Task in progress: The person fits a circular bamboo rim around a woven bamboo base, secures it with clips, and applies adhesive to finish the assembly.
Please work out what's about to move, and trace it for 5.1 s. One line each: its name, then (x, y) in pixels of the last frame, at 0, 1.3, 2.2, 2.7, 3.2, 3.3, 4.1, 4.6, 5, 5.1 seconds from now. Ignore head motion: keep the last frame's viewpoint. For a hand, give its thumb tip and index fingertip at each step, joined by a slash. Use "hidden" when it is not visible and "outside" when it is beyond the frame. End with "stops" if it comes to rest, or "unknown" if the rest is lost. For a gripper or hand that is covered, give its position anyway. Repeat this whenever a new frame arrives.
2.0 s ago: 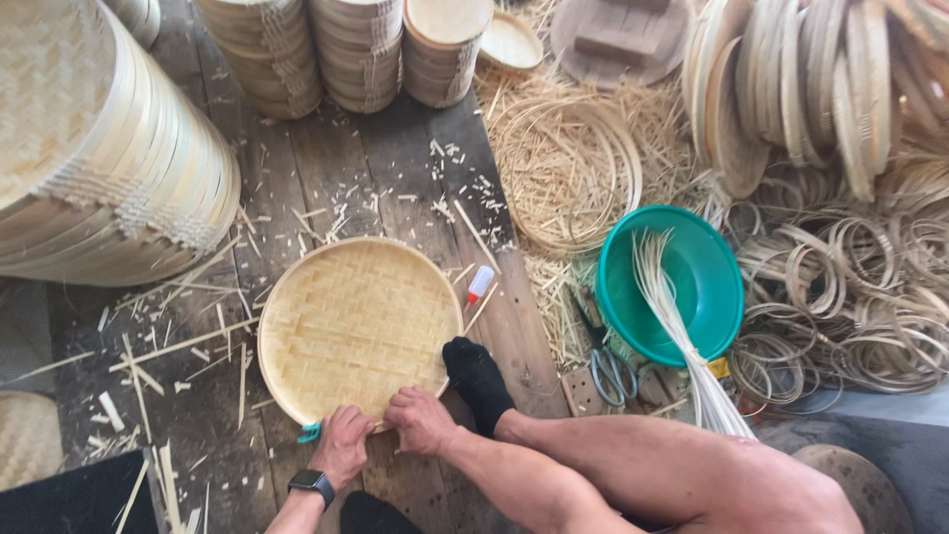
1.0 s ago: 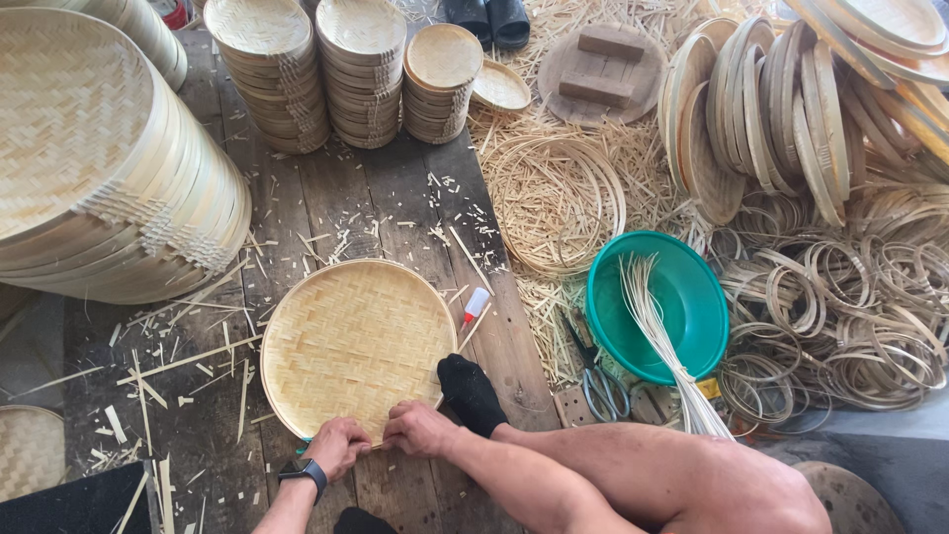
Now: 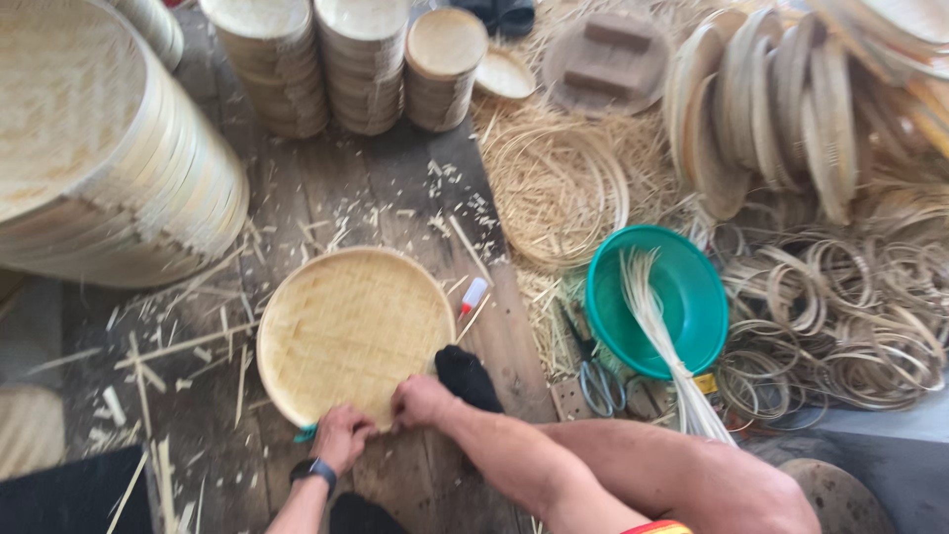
round woven bamboo tray: (356, 341) (347, 324) (346, 308) (346, 308) (347, 314) (346, 314) (338, 306) (342, 318) (343, 321) (340, 326)
small teal clip: (305, 433) (356, 435) (328, 477) stops
white glue bottle with red cap: (473, 295) (473, 295) (473, 295) (473, 295) (488, 220) (482, 213) (468, 208) stops
left hand: (369, 430)/(368, 428) (319, 423)/(319, 426) (275, 418)/(258, 417) (299, 418)/(261, 426) (360, 411)/(354, 417) (359, 409)/(350, 415) (353, 402)/(351, 405) (409, 400)/(398, 403) (376, 424)/(367, 425) (349, 439)/(346, 432)
right hand: (398, 431)/(397, 419) (345, 465)/(358, 435) (446, 307)/(452, 288) (476, 320)/(457, 300) (483, 226)/(490, 211) (476, 217)/(485, 207) (384, 398)/(394, 376) (391, 358)/(408, 353) (398, 352)/(410, 348) (408, 341)/(416, 337)

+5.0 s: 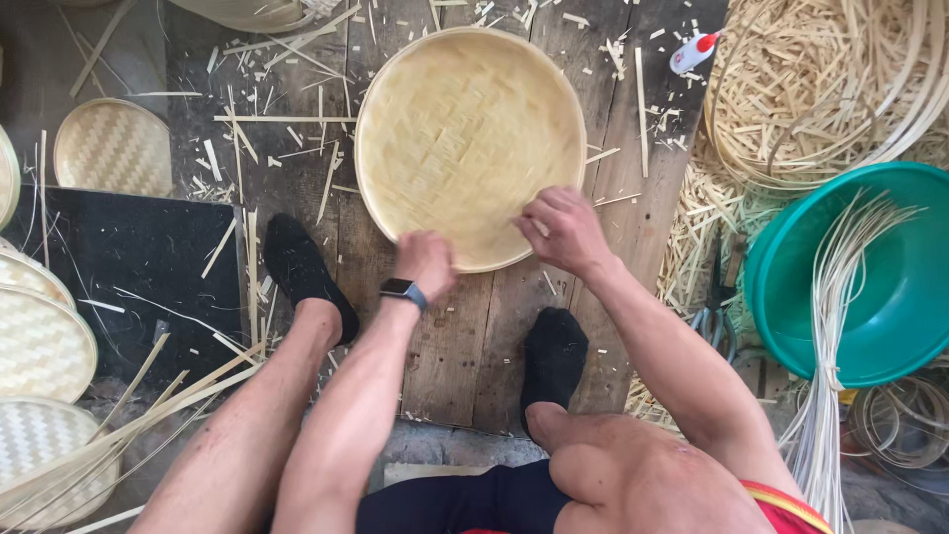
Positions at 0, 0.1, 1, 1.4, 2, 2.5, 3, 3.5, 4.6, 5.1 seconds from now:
round woven bamboo tray: (470, 150) (465, 155) (469, 168) (473, 166) (477, 165) (475, 165) (492, 147) (491, 138) (477, 163) (492, 167)
left hand: (463, 271)/(455, 268) (434, 271)/(434, 264) (504, 283)/(495, 279) (479, 276)/(472, 274) (488, 272)/(482, 274) (510, 274)/(498, 275) (502, 267)/(488, 264) (513, 269)/(493, 267) (520, 270)/(518, 251) (390, 194)/(384, 196)
right hand: (515, 219)/(530, 219) (532, 212)/(542, 211) (511, 235)/(528, 230) (510, 236)/(528, 235) (513, 235)/(534, 230) (513, 230)/(536, 229) (522, 267)/(534, 251) (543, 262)/(551, 249) (582, 228)/(574, 202) (597, 188)/(611, 191)

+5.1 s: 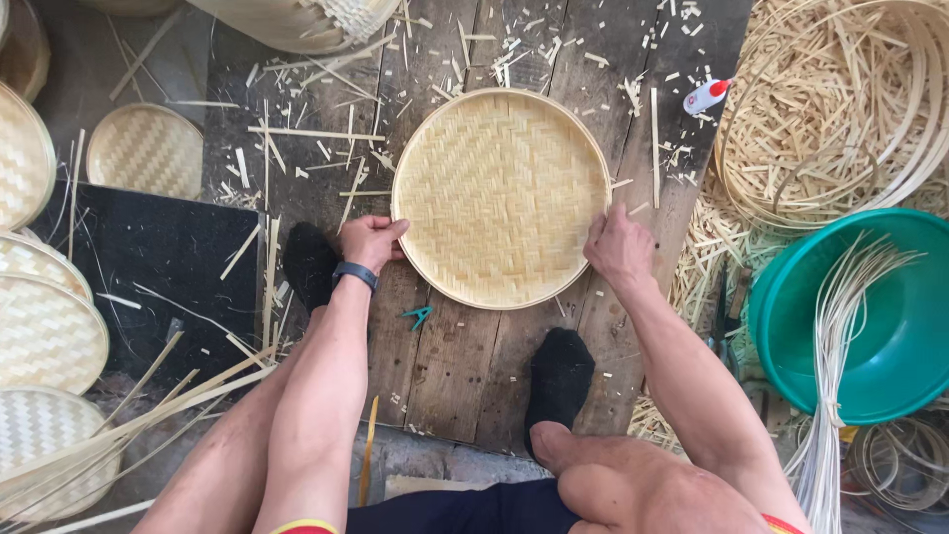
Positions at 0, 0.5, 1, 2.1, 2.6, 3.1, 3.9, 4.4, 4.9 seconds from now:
round woven bamboo tray: (501, 199) (596, 167) hidden hidden hidden hidden hidden hidden hidden
round woven bamboo base: hidden hidden hidden outside (528, 231) (531, 248) (529, 258) (534, 250) (535, 250)
thin bamboo rim hoop: hidden hidden hidden outside (866, 100) (529, 299) (528, 264) (534, 256) (535, 254)
small teal clip: (420, 316) (420, 316) (420, 316) (420, 316) (420, 316) hidden hidden hidden (426, 371)
left hand: (405, 223)/(399, 225) (393, 225)/(396, 227) (302, 178)/(298, 170) (262, 187)/(257, 164) (437, 286)/(431, 247) (420, 303)/(426, 289) (484, 167)/(486, 154) (488, 158)/(492, 145) (490, 156)/(492, 149)
right hand: (601, 218)/(614, 221) (740, 206)/(747, 186) outside (874, 142)/(886, 133) (838, 277)/(823, 262) (648, 258)/(646, 241) (594, 176)/(591, 165) (424, 360)/(407, 341) (447, 363)/(421, 353)

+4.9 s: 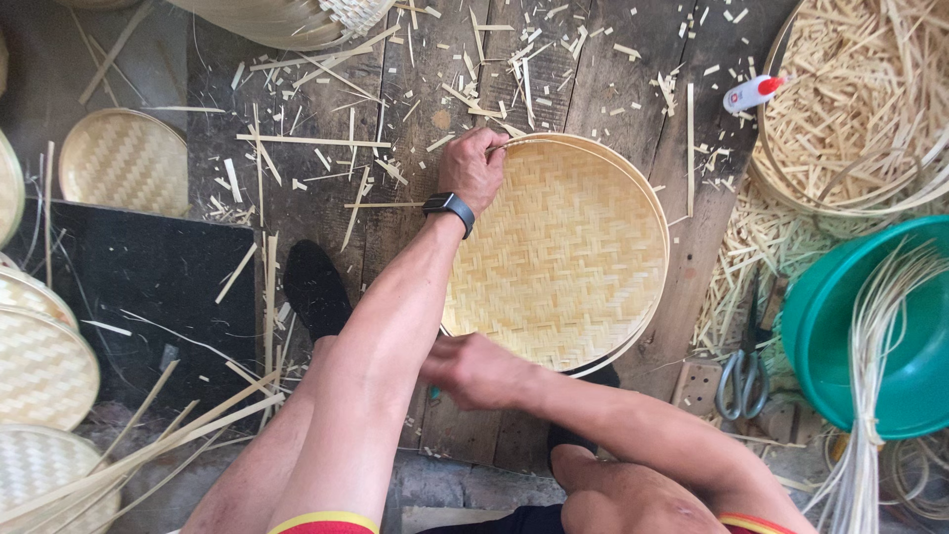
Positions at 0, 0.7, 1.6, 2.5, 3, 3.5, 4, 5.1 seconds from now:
round woven bamboo base: (549, 254) (539, 258) (530, 260) (541, 257) (541, 241) (537, 226) (514, 221) (511, 222)
thin bamboo rim hoop: (549, 258) (539, 261) (530, 264) (538, 256) (539, 241) (535, 226) (513, 224) (511, 222)
small teal clip: (434, 393) (587, 236) (409, 200) stops
left hand: (501, 149)/(504, 141) (516, 151)/(517, 131) (509, 147)/(511, 140) (480, 365)/(463, 349) (482, 359)/(460, 343) (492, 356)/(479, 334) (432, 285)/(403, 276) (486, 349)/(473, 341)
right hand: (454, 377)/(427, 367) (571, 233)/(567, 224) (544, 173)/(562, 123) (574, 376)/(577, 365) (566, 359)/(573, 341) (572, 359)/(551, 346) (616, 308)/(593, 303) (564, 334)/(562, 329)

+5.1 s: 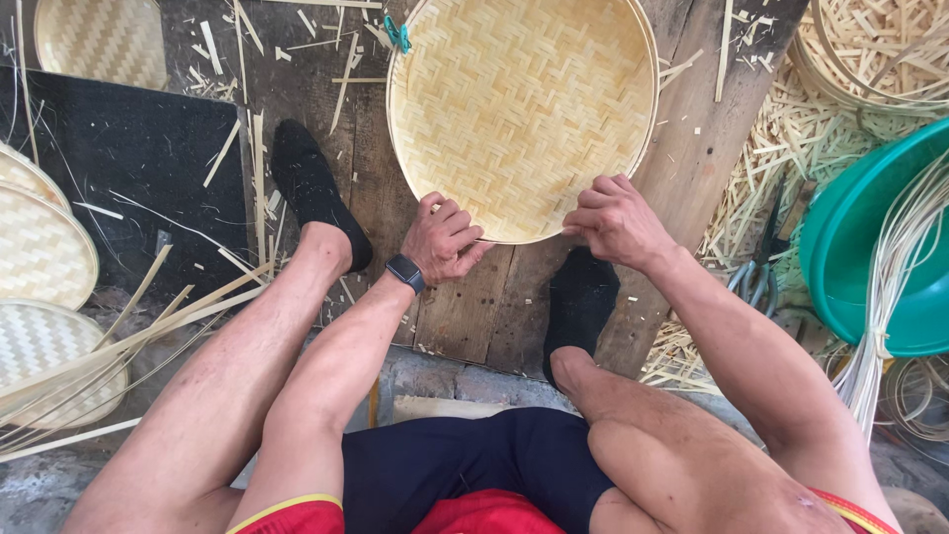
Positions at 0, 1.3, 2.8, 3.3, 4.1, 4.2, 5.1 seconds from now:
round woven bamboo base: (522, 104) (545, 147) (538, 130) (538, 137) (533, 136) (537, 141) (540, 136)
thin bamboo rim hoop: (522, 104) (544, 151) (538, 130) (538, 137) (533, 136) (537, 141) (540, 136)
left hand: (489, 246)/(476, 237) (456, 240)/(437, 229) (480, 264)/(461, 248) (483, 261)/(459, 244) (489, 255)/(466, 235) stops
right hand: (572, 233)/(570, 227) (602, 258)/(607, 257) (584, 282)/(576, 270) (574, 13)/outside (482, 27)/(503, 7) (517, 5)/outside (657, 49)/(681, 46)

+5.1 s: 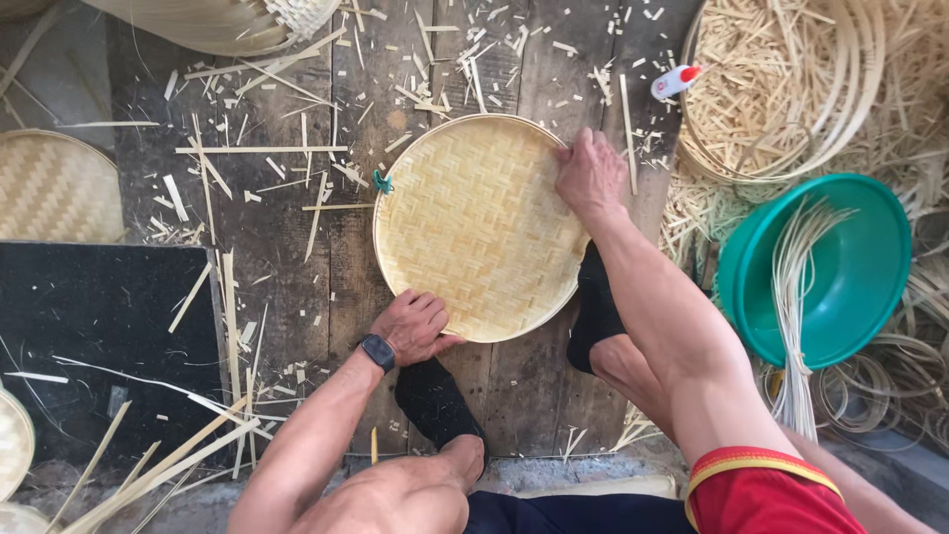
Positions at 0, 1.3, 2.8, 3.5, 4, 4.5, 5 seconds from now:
left hand: (462, 341)/(435, 324) (462, 335)/(438, 330) (455, 330)/(438, 324) (444, 329)/(437, 319) (452, 325)/(437, 320) (440, 320)/(426, 320) (441, 309)/(433, 306)
right hand: (563, 151)/(580, 147) (509, 334)/(514, 319) (476, 345)/(488, 313) (462, 335)/(464, 336) (475, 332)/(474, 330) (469, 334)/(466, 331) (490, 336)/(485, 333)

